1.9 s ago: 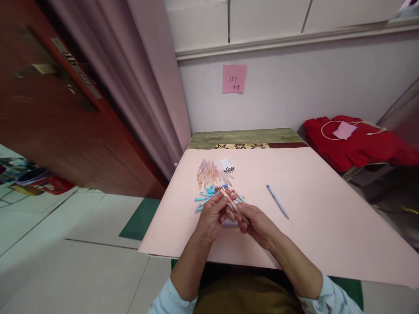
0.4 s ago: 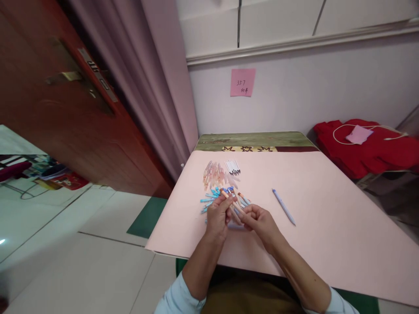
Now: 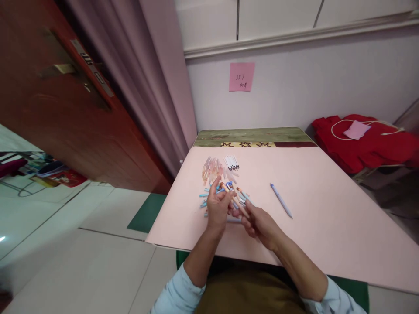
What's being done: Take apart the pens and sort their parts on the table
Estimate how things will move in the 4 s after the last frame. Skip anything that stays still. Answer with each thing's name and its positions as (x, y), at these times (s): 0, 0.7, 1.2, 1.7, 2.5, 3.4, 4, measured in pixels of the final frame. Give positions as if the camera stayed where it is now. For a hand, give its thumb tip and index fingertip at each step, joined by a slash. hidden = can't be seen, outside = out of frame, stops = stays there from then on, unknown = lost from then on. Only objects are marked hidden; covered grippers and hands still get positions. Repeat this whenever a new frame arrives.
peach pen: (234, 200) (238, 197) (246, 196) hidden hidden hidden hidden
lavender pen: (282, 201) (282, 201) (282, 201) (282, 201) (279, 197) (271, 196) (255, 196)
left hand: (234, 191)/(219, 178) (231, 185)/(216, 176) (232, 188)/(224, 177) (236, 192)/(229, 185) (208, 192)/(205, 195) (202, 214)/(200, 211) (199, 207)/(196, 202)
right hand: (243, 200)/(238, 215) (238, 203)/(245, 206) (252, 198)/(252, 204) (247, 199)/(249, 202) (282, 200)/(288, 202) (272, 199)/(274, 205) (259, 198)/(258, 202)

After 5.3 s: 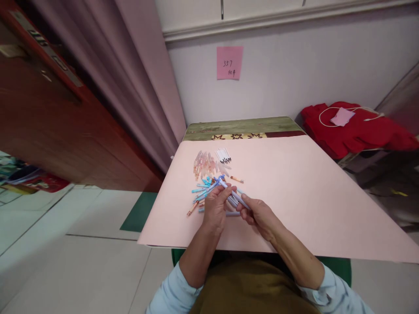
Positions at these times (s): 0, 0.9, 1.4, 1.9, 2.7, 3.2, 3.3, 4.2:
lavender pen: (234, 194) (232, 192) (233, 191) (243, 193) (267, 188) (243, 187) hidden hidden
left hand: (232, 187)/(230, 187) (228, 182)/(211, 173) (219, 178)/(205, 172) (217, 181)/(207, 170) (217, 184)/(209, 172) (218, 199)/(217, 185) (219, 199)/(217, 186) (231, 216)/(233, 210)
right hand: (241, 193)/(239, 210) (237, 189)/(236, 203) (234, 193)/(239, 197) (245, 195)/(247, 197) (267, 189)/(267, 188) (245, 192)/(245, 191) (247, 191)/(245, 189) (236, 186)/(236, 190)

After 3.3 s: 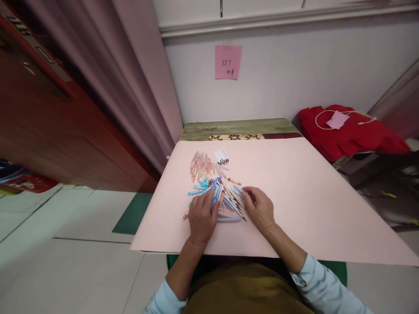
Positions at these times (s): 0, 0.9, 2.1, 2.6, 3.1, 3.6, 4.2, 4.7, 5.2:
pile of blue and peach pens: (218, 198) (205, 205) (203, 189) (203, 190) (205, 194) (207, 196) (210, 198) stops
left hand: (216, 202)/(215, 188) (228, 219)/(230, 214) (205, 214)/(194, 191) (196, 205)/(186, 185) (199, 206)/(190, 185) (190, 200)/(185, 187) (180, 197)/(182, 188) (189, 201)/(186, 189) (220, 218)/(218, 193)
right hand: (245, 194)/(243, 192) (234, 188)/(234, 192) (214, 215)/(222, 186) (212, 216)/(218, 186) (212, 217)/(220, 186) (223, 206)/(231, 183) (241, 196)/(239, 187) (236, 215)/(239, 218) (235, 193)/(238, 197)

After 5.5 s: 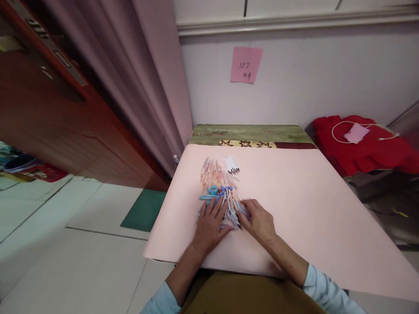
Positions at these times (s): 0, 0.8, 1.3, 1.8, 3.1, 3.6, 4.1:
left hand: (232, 227)/(229, 203) (203, 209)/(198, 197) (200, 211)/(196, 200) (199, 211)/(197, 201) (292, 151)/(299, 186) (300, 157)/(299, 188) (294, 182)/(282, 197)
right hand: (239, 211)/(240, 203) (249, 202)/(247, 201) (246, 200)/(241, 197) (250, 203)/(242, 195) (350, 152)/(309, 190) (343, 159)/(310, 192) (291, 176)/(289, 201)

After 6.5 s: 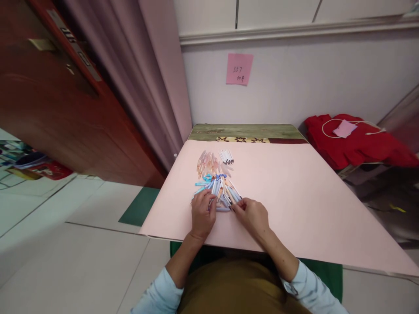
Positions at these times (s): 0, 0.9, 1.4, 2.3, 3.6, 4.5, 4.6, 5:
translucent peach pen barrel: hidden (237, 204) (239, 191) (237, 183) stops
left hand: (215, 201)/(216, 198) (207, 184)/(206, 189) (222, 178)/(219, 180) (191, 194)/(190, 189) (217, 197)/(213, 201) (214, 195)/(212, 196) (209, 193)/(207, 194) (192, 191)/(192, 193)
right hand: (235, 206)/(239, 211) (243, 208)/(243, 209) (245, 198)/(245, 201) (245, 189)/(245, 191) stops

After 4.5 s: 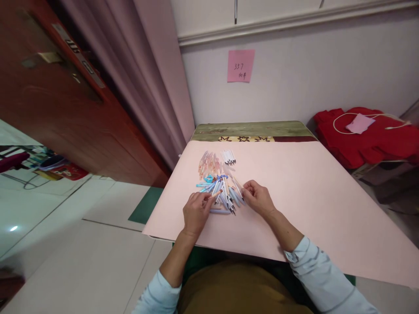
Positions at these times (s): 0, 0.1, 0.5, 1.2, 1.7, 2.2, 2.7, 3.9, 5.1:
translucent peach pen barrel: (238, 184) (239, 185) (237, 184) (239, 184) (240, 182) (252, 177) (253, 175) (242, 187) (241, 183)
left hand: (213, 197)/(212, 198) (208, 195)/(207, 196) (192, 192)/(192, 194) (188, 191)/(187, 188) (223, 192)/(223, 196) (233, 183)/(233, 185) (239, 182)/(234, 179) (217, 165)/(214, 169) (225, 169)/(223, 171)
right hand: (244, 190)/(244, 191) (244, 190)/(244, 191) (244, 192)/(244, 192) (244, 191)/(244, 192) (246, 189)/(244, 188) (254, 183)/(256, 176) (254, 181)/(253, 179) (250, 192)/(244, 192) (250, 189)/(245, 190)

